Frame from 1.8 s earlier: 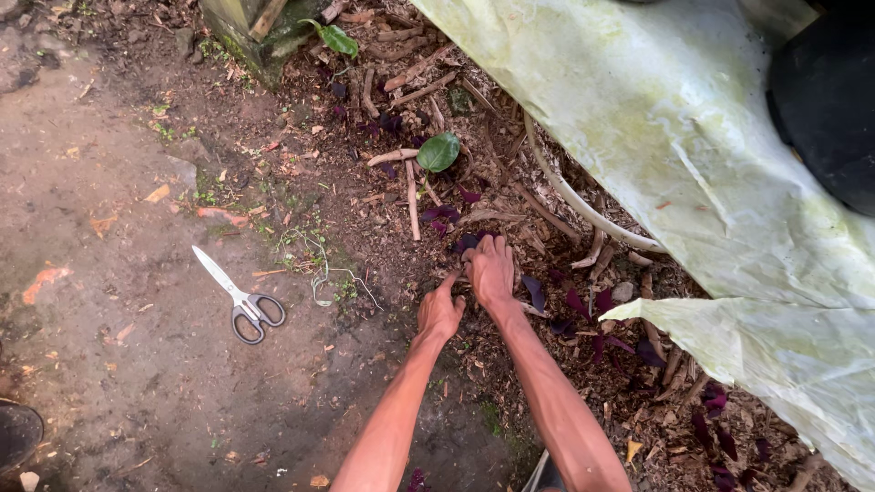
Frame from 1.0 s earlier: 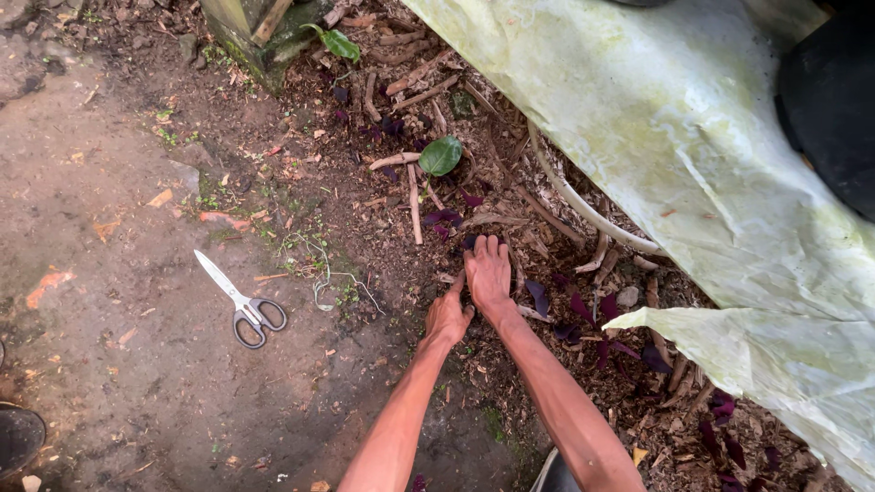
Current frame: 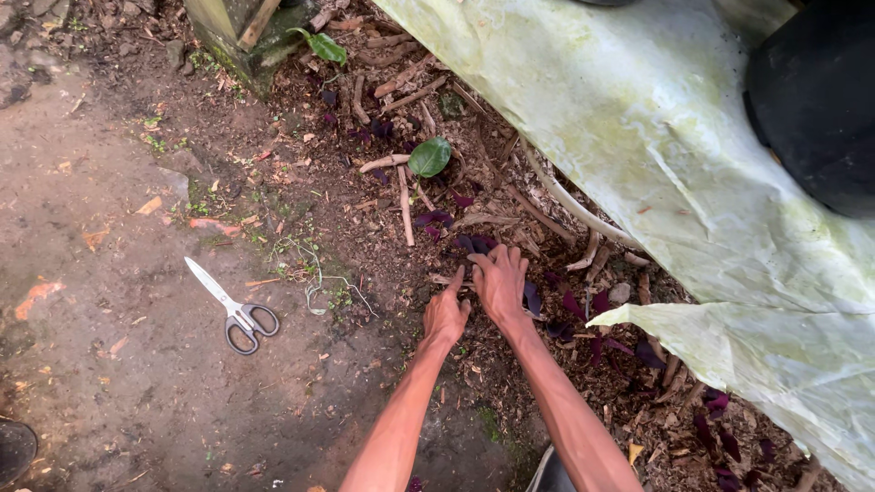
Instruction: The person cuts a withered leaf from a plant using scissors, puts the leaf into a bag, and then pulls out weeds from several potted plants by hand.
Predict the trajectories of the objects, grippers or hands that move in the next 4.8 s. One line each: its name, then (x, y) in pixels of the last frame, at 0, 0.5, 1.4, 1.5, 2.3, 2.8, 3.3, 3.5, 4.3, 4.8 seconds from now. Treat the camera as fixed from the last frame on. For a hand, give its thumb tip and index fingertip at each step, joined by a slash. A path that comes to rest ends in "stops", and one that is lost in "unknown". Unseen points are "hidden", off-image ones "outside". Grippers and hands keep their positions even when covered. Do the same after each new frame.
bunch of thin green weed stems: (319, 283) (319, 283) (319, 283) (319, 283) (319, 283) (293, 269) (312, 296) (312, 296) (319, 307) (309, 311)
left hand: (459, 306)/(454, 268) (443, 294)/(437, 270) (285, 272)/(288, 261) (271, 275)/(270, 264) (245, 263)/(244, 247) (256, 255)/(275, 240) (276, 283)/(291, 273) (277, 280)/(291, 277) (279, 284)/(295, 289) (276, 286)/(287, 296)
right hand: (477, 271)/(474, 257) (464, 285)/(468, 280) (334, 279)/(334, 251) (317, 284)/(314, 254) (292, 264)/(287, 257) (272, 272)/(272, 263) (355, 301)/(356, 300) (358, 315)/(357, 310) (353, 288)/(350, 285) (355, 301)/(356, 299)

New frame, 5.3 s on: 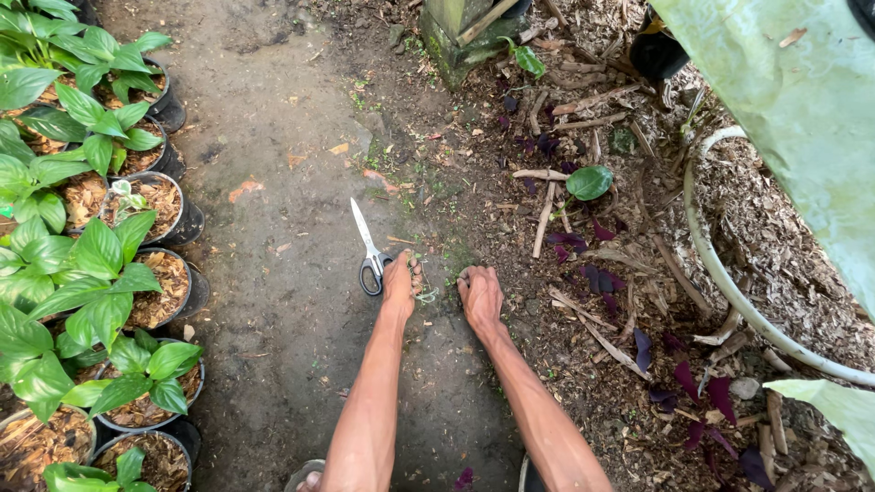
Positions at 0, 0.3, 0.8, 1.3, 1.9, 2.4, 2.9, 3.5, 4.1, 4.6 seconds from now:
bunch of thin green weed stems: (421, 284) (431, 287) (414, 276) (407, 251) (416, 245) (403, 230) (350, 188) (335, 163) (348, 166) (333, 172)
left hand: (405, 252)/(412, 261) (422, 258)/(433, 262) (405, 244)/(415, 261) (401, 221)/(411, 238) (409, 217)/(419, 233) (392, 202)/(410, 211) (343, 162)/(365, 174) (317, 150)/(333, 161) (338, 163)/(349, 176) (323, 167)/(335, 179)
right hand: (460, 282)/(465, 278) (467, 267)/(467, 265) (448, 250)/(443, 241) (450, 208)/(457, 195) (455, 209)/(455, 209) (403, 220)/(400, 213) (387, 145)/(384, 140) (395, 142)/(395, 135) (395, 159)/(392, 159) (386, 158)/(387, 159)

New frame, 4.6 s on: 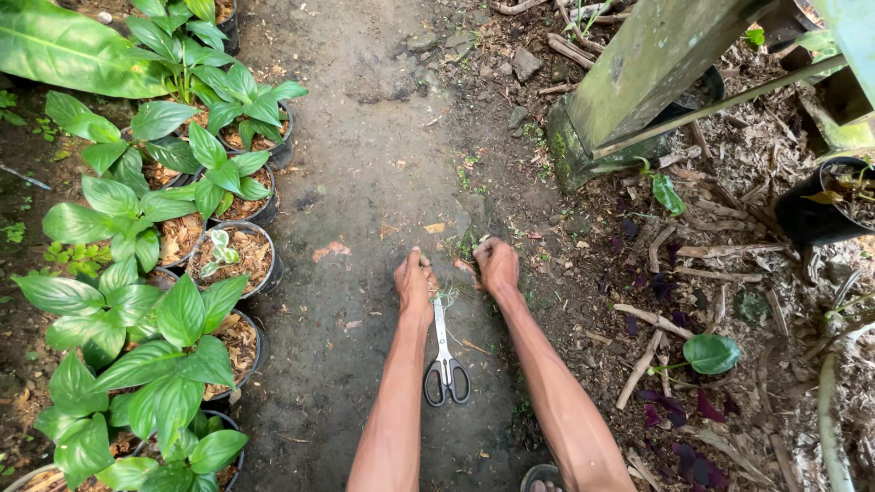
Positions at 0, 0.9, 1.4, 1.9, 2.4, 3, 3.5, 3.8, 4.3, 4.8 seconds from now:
bunch of thin green weed stems: (440, 288) (442, 291) (481, 291) (480, 297) (483, 347) (482, 344) (483, 346) (464, 348) (437, 346) (406, 345)
left hand: (415, 248)/(424, 264) (419, 248)/(426, 266) (471, 245)/(476, 262) (469, 249)/(482, 261) (474, 297)/(485, 312) (477, 299)/(476, 316) (476, 305)/(492, 307) (452, 295)/(466, 313) (425, 297)/(429, 317) (387, 285)/(384, 312)
right hand: (480, 252)/(480, 252) (505, 238)/(503, 236) (521, 235)/(526, 230) (503, 245)/(501, 243) (494, 315)/(489, 309) (561, 304)/(566, 295) (539, 300)/(535, 298) (477, 321)/(476, 318) (441, 323)/(437, 320) (446, 362)/(451, 358)

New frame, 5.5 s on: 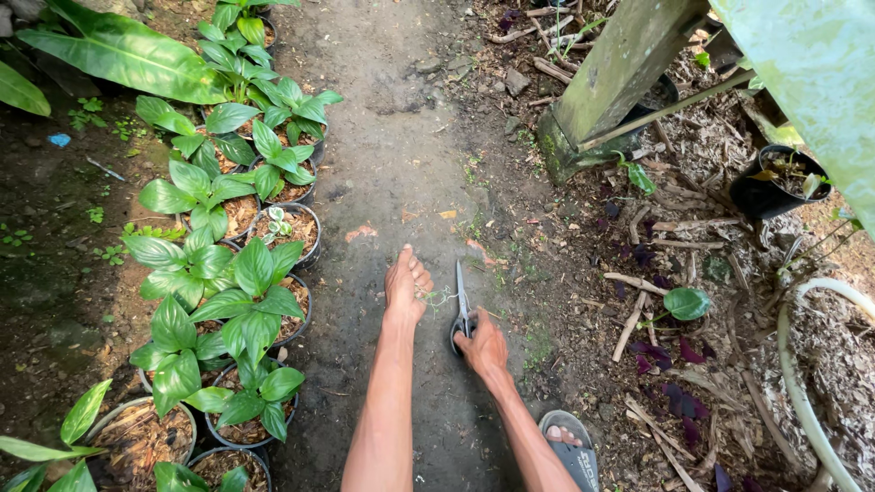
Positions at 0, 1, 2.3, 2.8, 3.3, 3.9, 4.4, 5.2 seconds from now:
black-handled scissors: (463, 313) (452, 263) outside hidden hidden hidden hidden hidden
bunch of thin green weed stems: (432, 295) (434, 300) (511, 48) hidden hidden hidden hidden hidden
left hand: (406, 245)/(408, 267) (426, 250)/(435, 257) outside unknown
right hand: (458, 335)/(472, 318) (455, 293)/(465, 263) outside unknown

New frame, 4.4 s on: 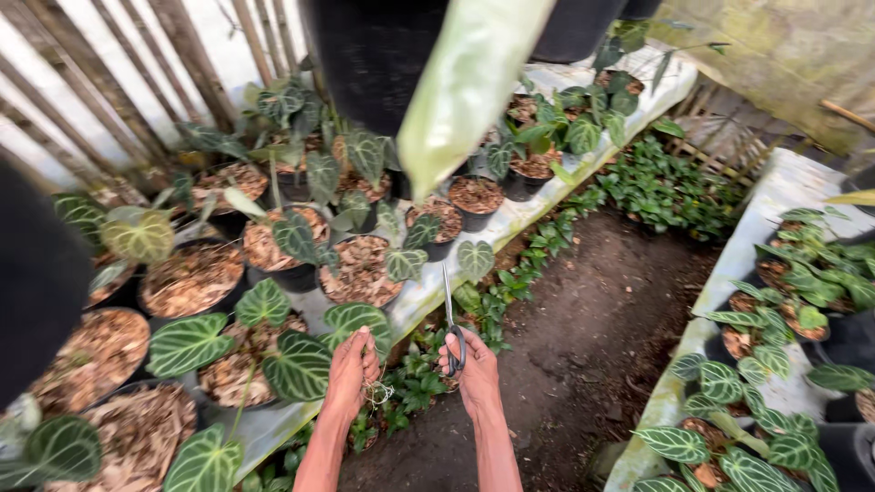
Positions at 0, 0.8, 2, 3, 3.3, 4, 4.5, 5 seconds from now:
black-handled scissors: (451, 325) (320, 377) outside outside outside hidden hidden hidden
bunch of thin green weed stems: (377, 388) (260, 481) outside outside outside hidden hidden hidden
left hand: (364, 330)/(369, 349) (224, 420)/(237, 435) outside outside outside unknown
right hand: (450, 337)/(450, 330) (317, 398)/(323, 382) outside outside outside unknown

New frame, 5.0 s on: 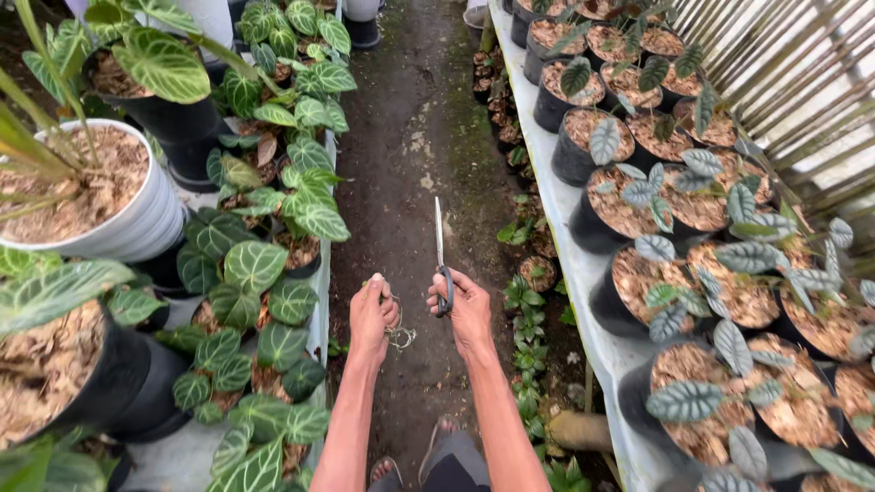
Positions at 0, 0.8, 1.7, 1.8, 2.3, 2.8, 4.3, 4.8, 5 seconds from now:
black-handled scissors: (442, 265) (441, 84) outside outside outside outside outside outside outside
bunch of thin green weed stems: (399, 329) (410, 136) (374, 7) outside outside outside outside outside outside
left hand: (377, 277)/(385, 296) (390, 103)/(398, 115) outside outside outside outside outside outside outside
right hand: (437, 279)/(436, 271) (439, 87)/(436, 94) outside outside outside outside outside outside outside

